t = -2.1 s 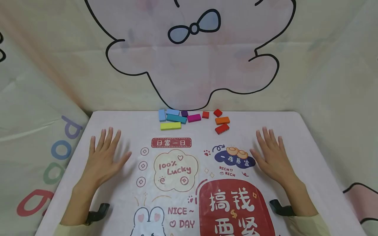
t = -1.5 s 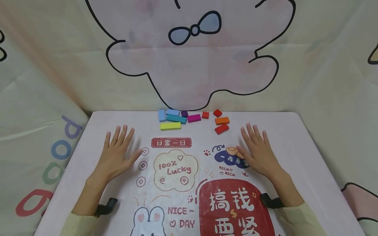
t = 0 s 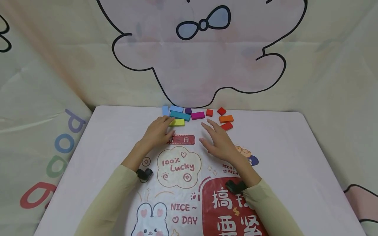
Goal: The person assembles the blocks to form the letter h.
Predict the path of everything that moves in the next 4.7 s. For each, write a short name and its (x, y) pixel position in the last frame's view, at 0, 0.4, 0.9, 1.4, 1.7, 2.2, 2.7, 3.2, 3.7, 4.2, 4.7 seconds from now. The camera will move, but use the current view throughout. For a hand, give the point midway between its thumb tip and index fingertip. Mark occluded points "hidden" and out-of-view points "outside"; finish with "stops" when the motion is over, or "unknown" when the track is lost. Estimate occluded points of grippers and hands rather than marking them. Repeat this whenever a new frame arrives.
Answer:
yellow block: (175, 123) (176, 122) (175, 125) (171, 133) (168, 137) (161, 149) (160, 160) (157, 165) (158, 168) (162, 172) (161, 176)
teal block: (180, 116) (180, 116) (180, 116) (180, 116) (180, 116) (180, 116) (180, 116) (175, 115) (177, 116) (178, 122) (178, 126)
left hand: (177, 125) (179, 125) (178, 126) (173, 134) (170, 138) (163, 150) (163, 162) (160, 165) (162, 167) (169, 169) (171, 178)
right hand: (204, 132) (196, 130) (192, 126) (186, 123) (184, 123) (179, 123) (179, 122) (177, 122) (181, 123) (181, 127) (178, 130)

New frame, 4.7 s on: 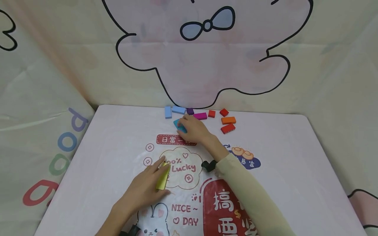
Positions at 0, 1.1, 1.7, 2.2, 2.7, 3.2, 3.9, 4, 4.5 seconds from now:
yellow block: (163, 176) (165, 179) (177, 186) (178, 189) stops
teal block: (181, 127) (184, 130) (186, 131) (186, 132) (184, 134) (184, 139) (180, 155) (180, 157) (179, 159)
left hand: (172, 178) (172, 182) (183, 189) (185, 192) (183, 193) (183, 194) stops
right hand: (180, 131) (182, 133) (184, 134) (185, 134) (183, 137) (183, 141) (179, 158) (179, 160) (178, 162)

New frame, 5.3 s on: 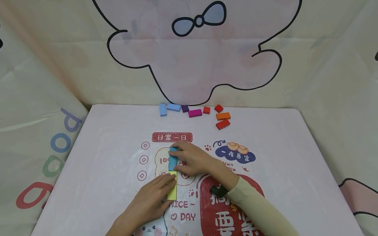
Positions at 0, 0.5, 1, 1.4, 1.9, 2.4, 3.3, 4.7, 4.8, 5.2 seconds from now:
left hand: (178, 193) (177, 193) (177, 192) (177, 193) (176, 193) (177, 193) (178, 195) (179, 179) stops

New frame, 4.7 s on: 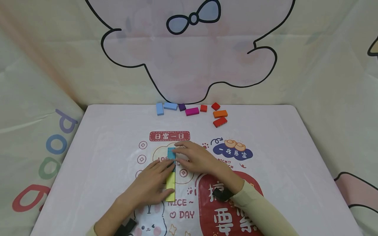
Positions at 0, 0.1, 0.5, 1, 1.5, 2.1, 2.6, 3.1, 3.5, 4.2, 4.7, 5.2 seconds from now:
light blue block: (159, 109) (159, 109) (159, 109) (159, 109) (159, 109) (159, 109) (159, 110) (159, 112) (160, 114) (166, 122) (169, 129) (169, 137)
right hand: (176, 157) (177, 156) (179, 147) (175, 136) (171, 127) (165, 115) (156, 113) (158, 115) (159, 117) (165, 124) (170, 132) (170, 140)

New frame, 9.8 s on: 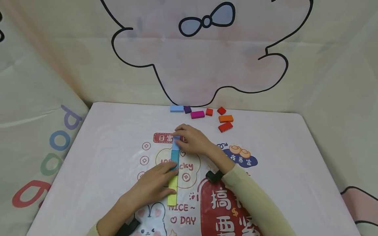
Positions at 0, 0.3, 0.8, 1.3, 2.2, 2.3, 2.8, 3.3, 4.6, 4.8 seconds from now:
light blue block: (177, 109) (177, 109) (177, 109) (175, 108) (177, 109) (177, 110) (175, 114) (176, 119) (178, 128) (178, 128)
right hand: (176, 140) (174, 135) (174, 122) (172, 117) (172, 116) (172, 117) (172, 118) (174, 121) (178, 130) (178, 132)

